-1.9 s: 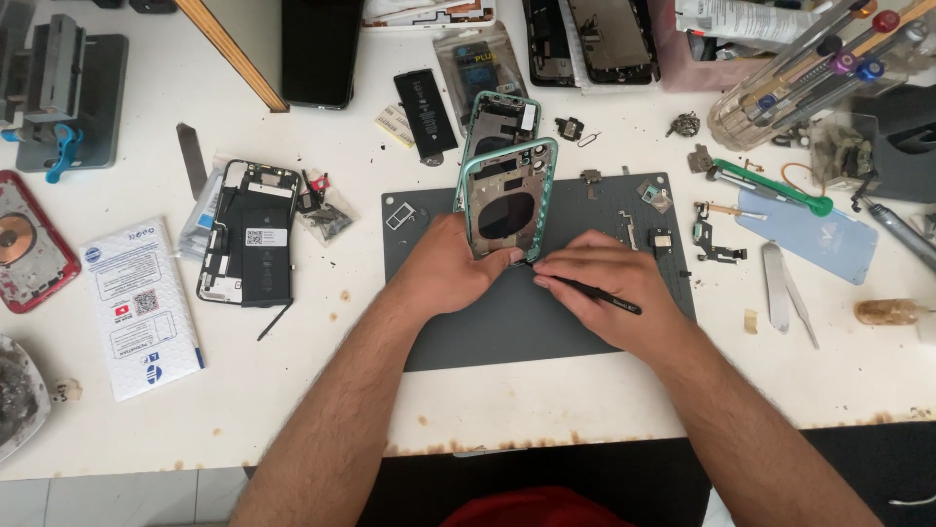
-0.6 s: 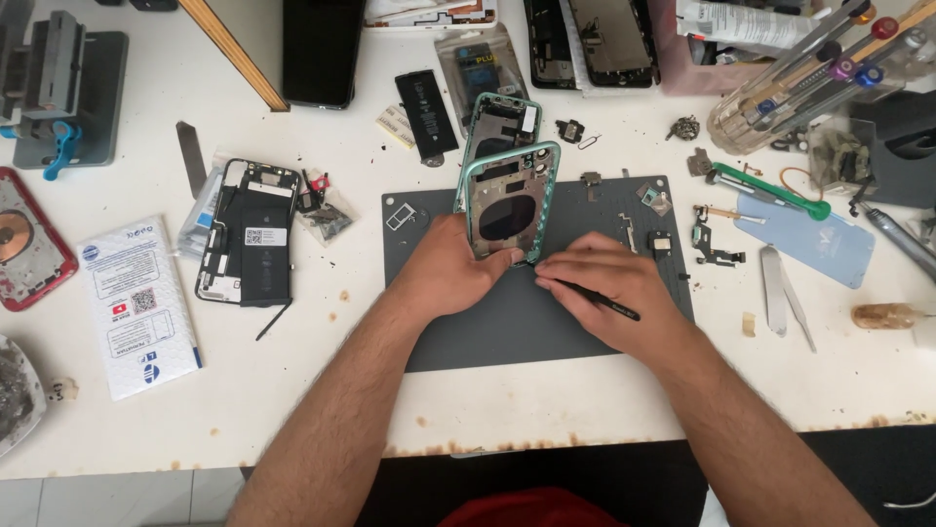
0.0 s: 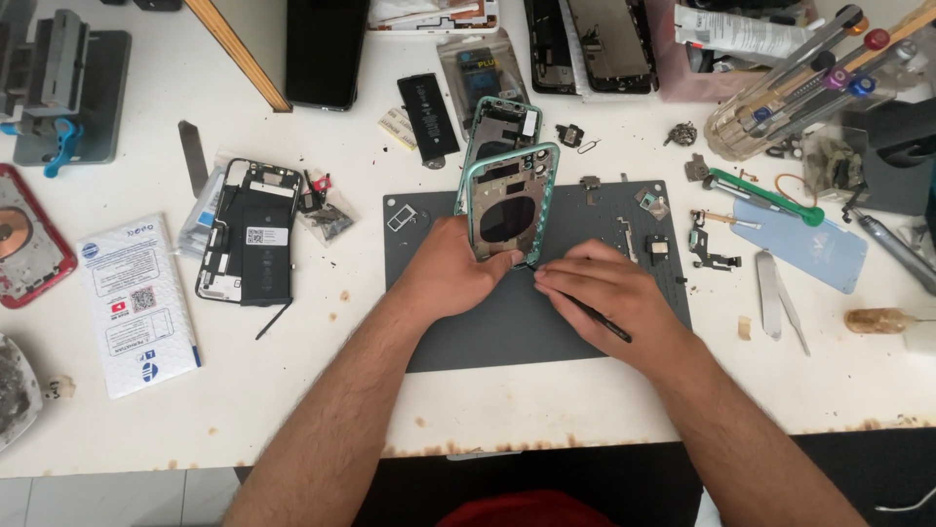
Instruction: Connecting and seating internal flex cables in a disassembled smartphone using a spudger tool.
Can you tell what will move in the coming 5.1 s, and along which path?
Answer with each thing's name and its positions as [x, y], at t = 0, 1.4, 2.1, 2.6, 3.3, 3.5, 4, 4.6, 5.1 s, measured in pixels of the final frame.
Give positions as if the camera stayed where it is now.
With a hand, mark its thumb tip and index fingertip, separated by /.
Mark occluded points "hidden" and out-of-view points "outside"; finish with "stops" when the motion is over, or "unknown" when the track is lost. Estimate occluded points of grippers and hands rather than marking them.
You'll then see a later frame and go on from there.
mint green empty phone housing: [510, 205] [509, 206] [497, 223] [494, 276] [528, 298] [547, 320] [530, 333] [436, 188] [467, 228]
black tweezers: [585, 307] [581, 307] [637, 300] [644, 342] [640, 377] [639, 388] [635, 418] [647, 388] [668, 432]
left hand: [514, 248]/[508, 248] [514, 246]/[506, 251] [529, 276]/[530, 187] [368, 288]/[540, 230] [368, 322]/[540, 227] [370, 388]/[534, 234] [420, 408]/[537, 231] [320, 154]/[491, 140] [363, 194]/[516, 190]
right hand: [542, 288]/[530, 284] [538, 293]/[525, 287] [577, 303]/[575, 276] [581, 333]/[590, 315] [521, 330]/[493, 303] [523, 390]/[499, 343] [561, 378]/[559, 326] [561, 356]/[571, 251] [561, 392]/[579, 264]

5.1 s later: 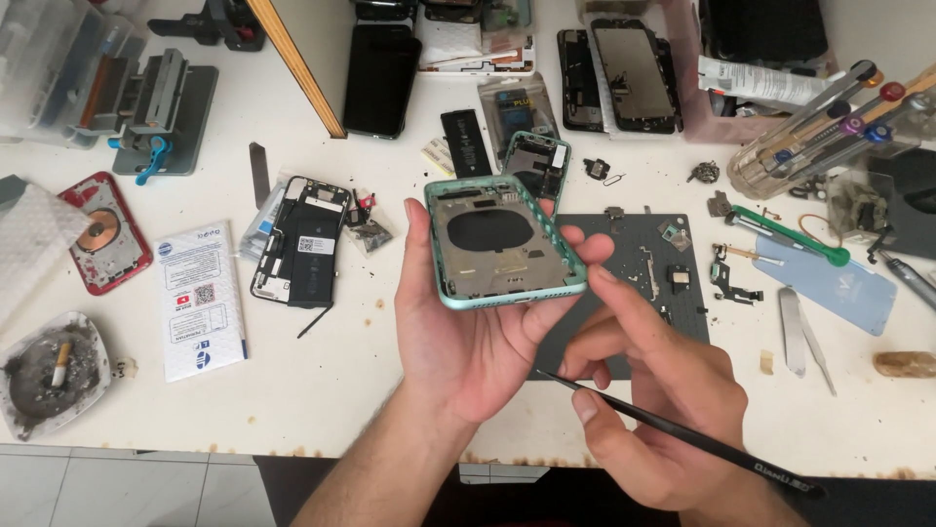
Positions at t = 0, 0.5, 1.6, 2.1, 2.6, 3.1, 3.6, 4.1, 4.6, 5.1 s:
mint green empty phone housing: [500, 242] [508, 241] [507, 270] [499, 268] [495, 265] [493, 264] [481, 237] [484, 240] [517, 265] [525, 275]
black tweezers: [676, 430] [688, 434] [696, 434] [684, 433] [681, 430] [684, 430] [731, 391] [636, 360] [571, 360] [570, 363]
left hand: [413, 208]/[545, 210] [423, 207]/[553, 209] [426, 230]/[545, 236] [420, 230]/[534, 232] [414, 227]/[529, 229] [413, 225]/[527, 227] [424, 209]/[506, 209] [428, 220]/[516, 214] [476, 257]/[545, 245] [485, 264]/[550, 261]
right hand: [579, 392]/[599, 276] [589, 394]/[600, 273] [614, 383]/[623, 364] [606, 371]/[610, 352] [608, 367]/[614, 351] [601, 362]/[606, 347] [640, 328]/[645, 316] [589, 339]/[592, 319] [546, 350]/[547, 333] [543, 339]/[537, 329]

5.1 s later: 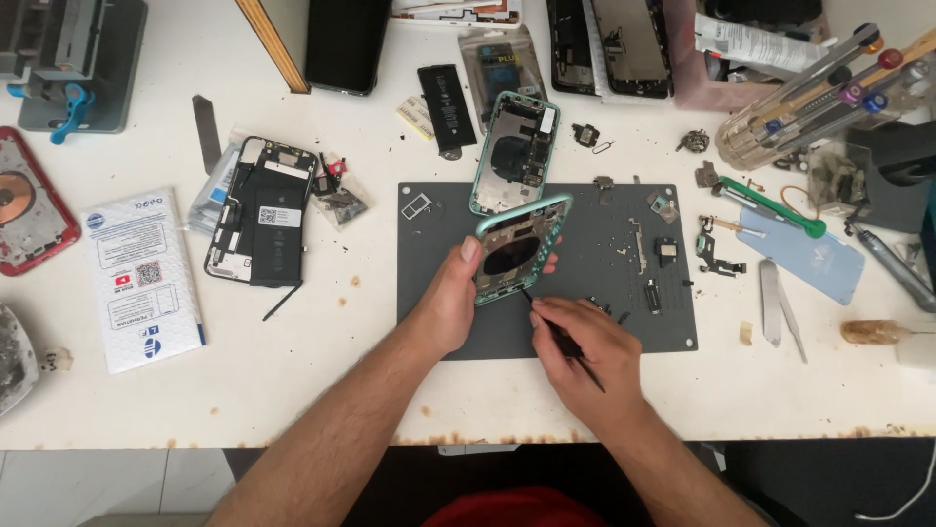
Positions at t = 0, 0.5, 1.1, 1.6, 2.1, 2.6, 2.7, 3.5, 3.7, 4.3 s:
mint green empty phone housing: [518, 250] [514, 249] [498, 230] stops
black tweezers: [565, 343] [556, 346] [777, 348] [753, 329] [803, 330] [710, 325] [670, 322] [638, 321] [685, 316] [727, 326]
left hand: [475, 239]/[543, 235] [475, 232]/[539, 219] [446, 209]/[527, 203] [444, 200]/[537, 208] [458, 206]/[537, 211] [456, 197]/[536, 208] [456, 198]/[536, 208] [458, 198]/[528, 202] [460, 199]/[526, 198] [467, 200]/[528, 197]
right hand: [536, 317]/[530, 308] [532, 323]/[527, 311] [757, 308]/[755, 285] [732, 304]/[720, 291] [775, 316]/[729, 321] [681, 325]/[675, 317] [649, 333]/[649, 312] [643, 332]/[636, 313] [656, 328]/[656, 314] [691, 327]/[686, 321]

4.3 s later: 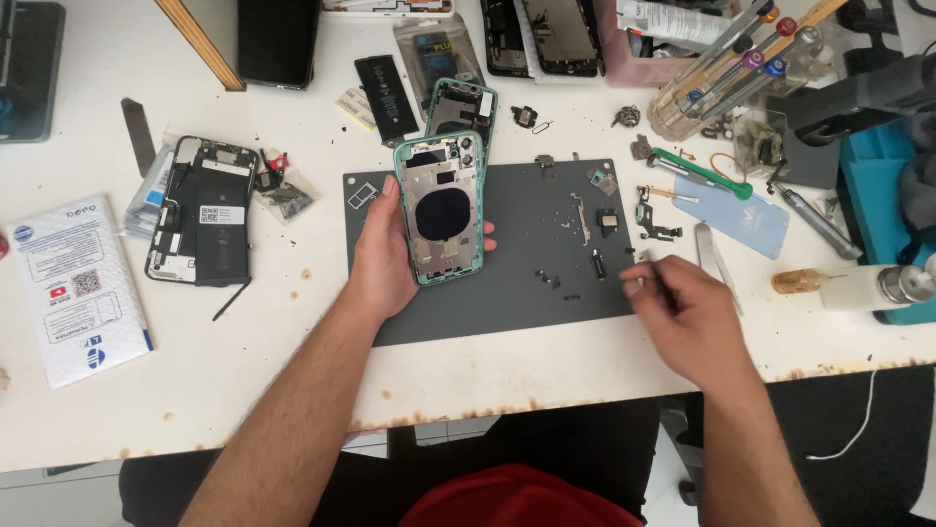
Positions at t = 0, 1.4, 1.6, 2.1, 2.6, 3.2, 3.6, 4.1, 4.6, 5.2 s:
black tweezers: [661, 285] [607, 307] [603, 310] [672, 285] [651, 301] [634, 306] [635, 307] [661, 282] [640, 259] [620, 239]
tiny black phone part: [572, 297] [572, 297] [572, 297] [572, 297] [572, 297] [572, 297] [570, 304] [577, 284] [562, 262] [551, 240]
right hand: [630, 290]/[625, 285] [590, 311]/[584, 301] [585, 316]/[579, 304] [664, 267]/[622, 276] [618, 305]/[612, 299] [611, 313]/[603, 305] [605, 311]/[599, 303] [635, 284]/[618, 279] [625, 264]/[601, 259] [618, 244]/[586, 239]

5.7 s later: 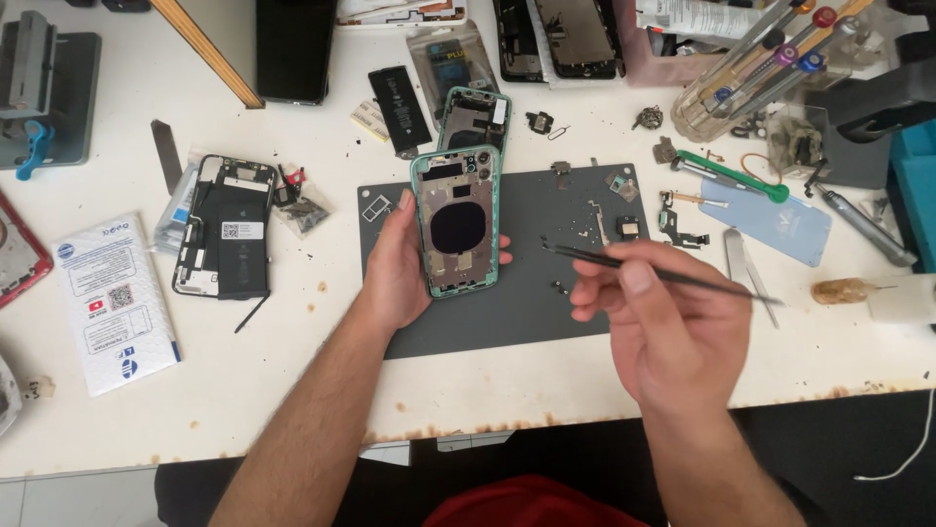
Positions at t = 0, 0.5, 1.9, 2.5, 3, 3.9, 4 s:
black tweezers: [658, 272] [638, 399] [698, 345] [696, 301] [688, 300] [624, 274] [631, 279]
tiny black phone part: [544, 242] [561, 280] [576, 275] [586, 286] [595, 301] [610, 284] [620, 287]
right hand: [630, 272]/[612, 248] [599, 375]/[607, 346] [657, 333]/[653, 298] [682, 298]/[653, 287] [682, 300]/[655, 287] [637, 265]/[620, 266] [643, 270]/[626, 271]

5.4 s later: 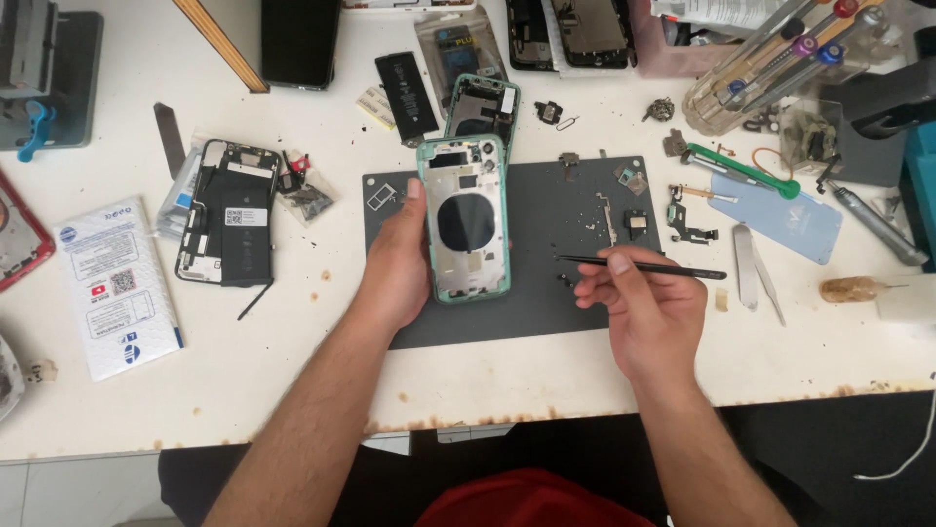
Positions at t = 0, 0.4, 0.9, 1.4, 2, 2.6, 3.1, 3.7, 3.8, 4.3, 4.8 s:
mint green empty phone housing: [465, 220] [430, 261] [461, 261] [466, 245] [464, 237] stops
black tweezers: [641, 266] [655, 264] [652, 267] [650, 250] [599, 212] [666, 196] [705, 307] [697, 294] [695, 294] [691, 295] [677, 300]
tiny black phone part: [556, 256] [572, 250] [570, 254] [564, 246] [556, 234] [536, 222] [583, 284] [575, 279] [573, 277] stops
left hand: [422, 174]/[463, 196] [387, 213]/[412, 259] [426, 212]/[434, 232] [500, 255]/[419, 212] [531, 241]/[543, 212] [526, 230]/[530, 221] [582, 302]/[579, 284] [554, 295]/[571, 280] [561, 299]/[569, 281] [564, 295]/[566, 290] [554, 300]/[562, 278]
right hand: [614, 262]/[599, 257] [632, 256]/[616, 251] [629, 261]/[613, 254] [624, 248]/[607, 243] [601, 206]/[582, 212] [663, 188]/[624, 200] [597, 289]/[598, 273] [596, 278]/[593, 267] [595, 279]/[593, 263] [604, 285]/[589, 276] [584, 287]/[583, 268]

